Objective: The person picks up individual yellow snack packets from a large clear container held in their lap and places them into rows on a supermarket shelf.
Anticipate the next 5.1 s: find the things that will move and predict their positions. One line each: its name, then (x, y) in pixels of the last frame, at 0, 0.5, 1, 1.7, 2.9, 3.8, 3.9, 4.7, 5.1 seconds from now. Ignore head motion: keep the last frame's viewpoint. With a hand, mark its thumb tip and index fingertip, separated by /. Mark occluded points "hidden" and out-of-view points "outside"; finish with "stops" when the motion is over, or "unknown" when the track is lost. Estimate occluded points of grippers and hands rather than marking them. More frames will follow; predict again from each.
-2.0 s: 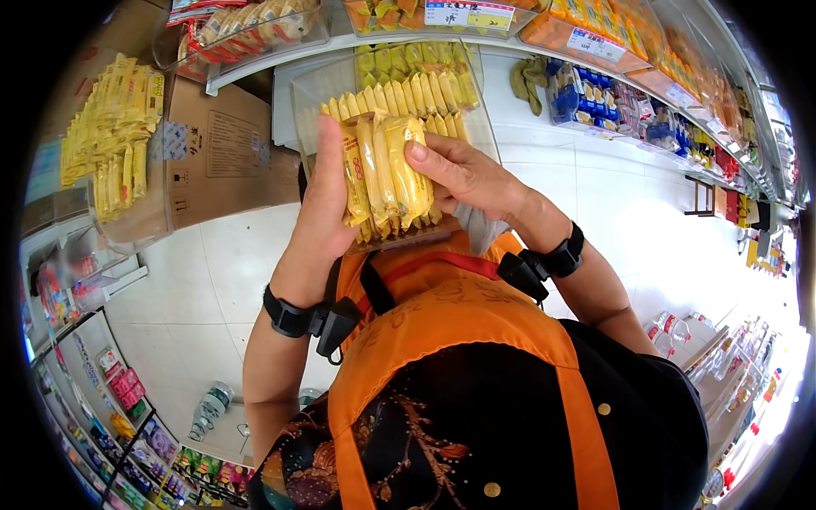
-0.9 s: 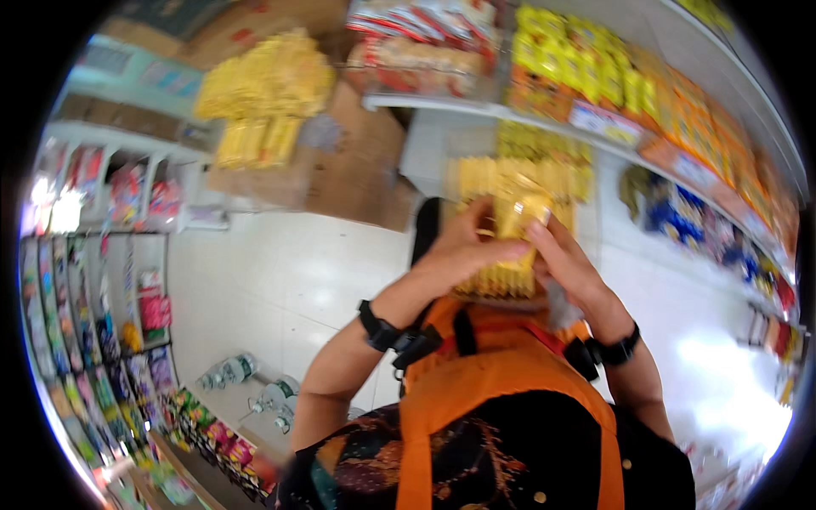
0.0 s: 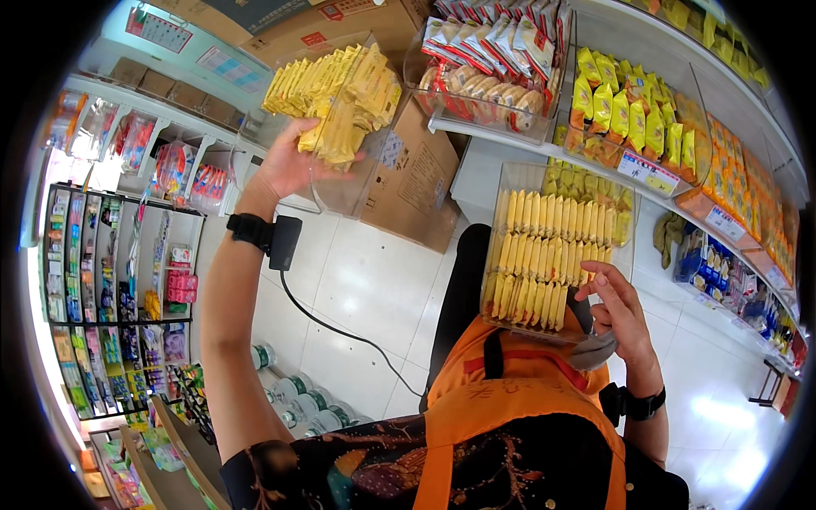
bunch of yellow snack packets: (331, 135) (329, 136) (333, 144) (341, 148) (355, 155) (361, 166) (361, 166) (354, 172) (353, 171)
left hand: (316, 118)/(347, 119) (321, 132)/(335, 127) (336, 154)/(333, 132) (340, 165)/(328, 117) (342, 170)/(342, 129) (349, 162)/(357, 140) (350, 161)/(360, 137) (349, 154)/(345, 147) (323, 207)/(309, 188)
right hand: (600, 274)/(584, 267) (604, 277)/(588, 271) (607, 280)/(591, 276) (614, 281)/(598, 278) (615, 282)/(601, 283) (605, 284)/(594, 282) (605, 284)/(594, 281) (612, 288)/(602, 285) (611, 287)/(601, 284)

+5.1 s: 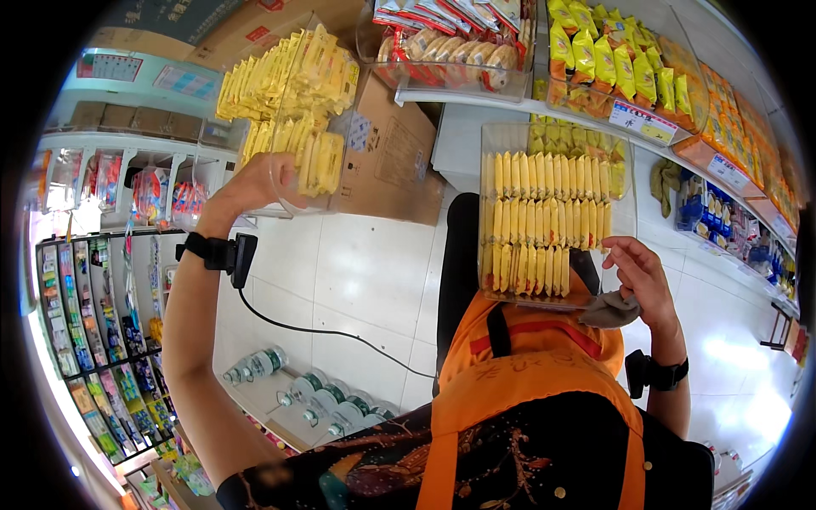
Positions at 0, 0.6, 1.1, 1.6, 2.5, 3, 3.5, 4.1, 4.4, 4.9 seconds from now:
bunch of yellow snack packets: (319, 163) (326, 141) (320, 126) (315, 132) (330, 135) stops
bunch of yellow snack packets: (539, 272) (539, 272) (539, 272) (539, 272) (539, 272) (539, 272) (535, 265) (539, 264) (544, 261) (554, 243)
left hand: (297, 205)/(280, 189) (308, 159)/(295, 170) (319, 178)/(331, 166) (300, 180)/(307, 174) (159, 159)/(157, 146) (517, 270)/(523, 261) (522, 283)/(519, 278) (536, 265)/(527, 264) (544, 256)/(523, 239) (553, 246)/(534, 221)
right hand: (616, 249)/(605, 245) (617, 251)/(606, 248) (617, 249)/(606, 246) (616, 248)/(605, 245) (600, 254)/(593, 263) (555, 277)/(570, 279) (551, 275)/(564, 277) (553, 272)/(568, 273) (553, 270)/(569, 279) (567, 261)/(574, 244)

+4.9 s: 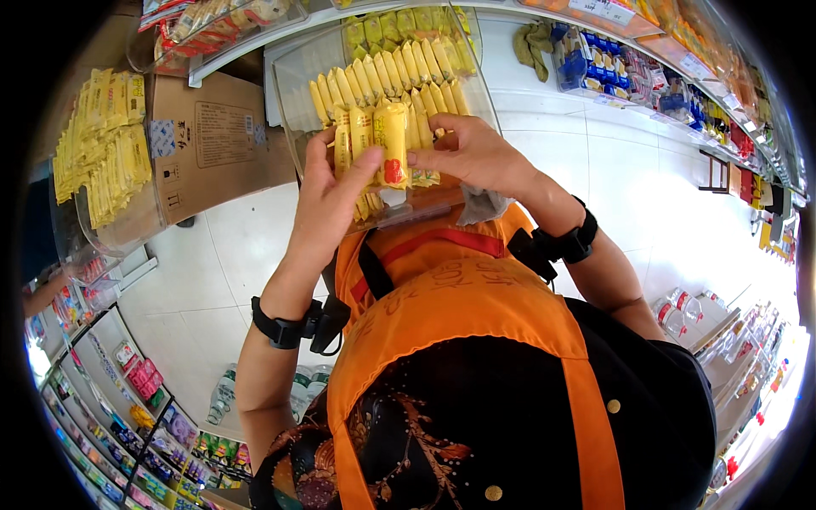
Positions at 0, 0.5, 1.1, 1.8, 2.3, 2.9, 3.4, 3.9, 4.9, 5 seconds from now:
bunch of yellow snack packets: (385, 145) (384, 136) (384, 127) (370, 110) (369, 145) (373, 137) (380, 120) (369, 123) (370, 109) (371, 114)
left hand: (377, 149)/(355, 131) (366, 145)/(357, 118) (360, 138)/(360, 125) (401, 113)/(380, 95) (364, 132)/(380, 113) (387, 127)/(392, 105) (415, 129)/(361, 96) (360, 134)/(369, 98) (367, 115)/(364, 87) (367, 113)/(367, 87)
right hand: (409, 159)/(420, 137) (411, 151)/(411, 118) (410, 136)/(435, 116) (397, 139)/(414, 81) (388, 148)/(403, 94) (403, 108)/(412, 94) (407, 101)/(434, 78) (403, 101)/(419, 79) (418, 81)/(410, 105) (412, 88)/(402, 115)

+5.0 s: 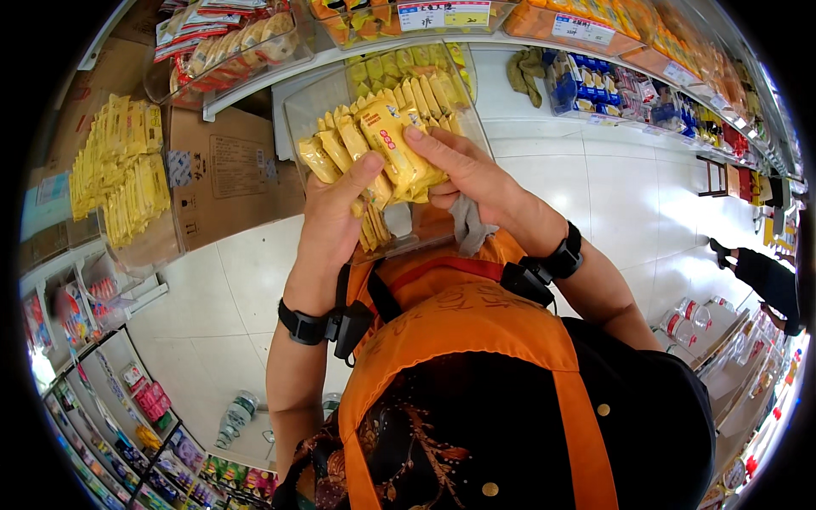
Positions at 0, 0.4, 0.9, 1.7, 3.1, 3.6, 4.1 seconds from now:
bunch of yellow snack packets: (376, 153) (388, 166) (392, 162) (391, 174) (367, 173) (393, 193) (141, 263)
left hand: (373, 153)/(372, 127) (382, 160)/(389, 137) (368, 143)/(353, 138) (384, 166)/(382, 149) (346, 160)/(362, 139) (423, 187)/(382, 121) (172, 285)/(111, 200)
right hand: (411, 129)/(404, 151) (404, 154)/(392, 161) (402, 157)/(393, 153) (400, 182)/(383, 173) (409, 129)/(399, 157) (396, 167)/(382, 133) (415, 117)/(393, 134)

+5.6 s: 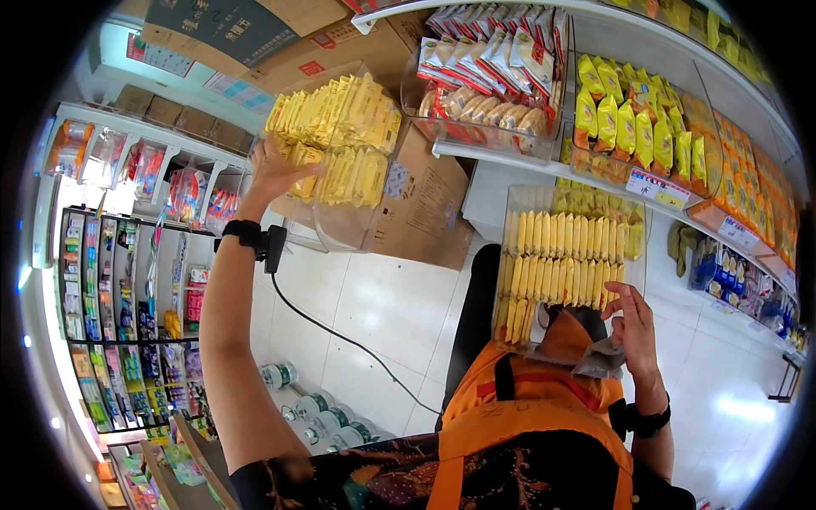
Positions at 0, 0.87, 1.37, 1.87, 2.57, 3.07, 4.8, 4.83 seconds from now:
small bunch of yellow snack packets: (518, 320) (518, 320) (518, 320) (518, 320) (527, 313) (533, 308) (524, 311) (525, 311)
left hand: (315, 169)/(270, 132) (311, 163)/(292, 146) (282, 150)/(274, 133) (370, 217)/(382, 195) (536, 325)/(529, 295) (538, 325)/(532, 283) (549, 288)/(558, 261) (549, 289)/(559, 260)
right hand: (626, 288)/(608, 287) (618, 289)/(601, 292) (599, 294)/(592, 292) (550, 332)/(557, 330) (555, 329)/(558, 325) (537, 339)/(548, 325) (591, 297)/(575, 293) (593, 298)/(579, 290)

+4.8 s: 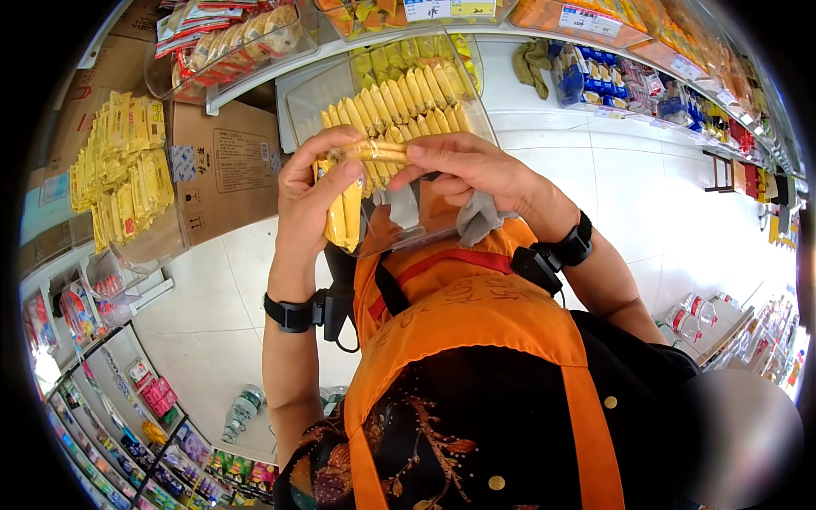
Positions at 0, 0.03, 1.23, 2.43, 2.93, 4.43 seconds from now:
small bunch of yellow snack packets: (340, 207) (341, 206) (287, 271) (203, 107) (352, 119) (130, 213)
single golden-yellow snack packet: (379, 152) (379, 151) (362, 188) (219, 45) (206, 56) (206, 56)
left hand: (356, 166)/(351, 133) (356, 167)/(352, 130) (305, 217)/(290, 186) (182, 64)/(172, 78) (292, 43)/(308, 33) (146, 222)/(140, 221)
right hand: (414, 148)/(400, 155) (416, 147)/(403, 150) (401, 173)/(382, 171) (444, 153)/(423, 154) (383, 162)/(374, 139) (445, 149)/(430, 156)

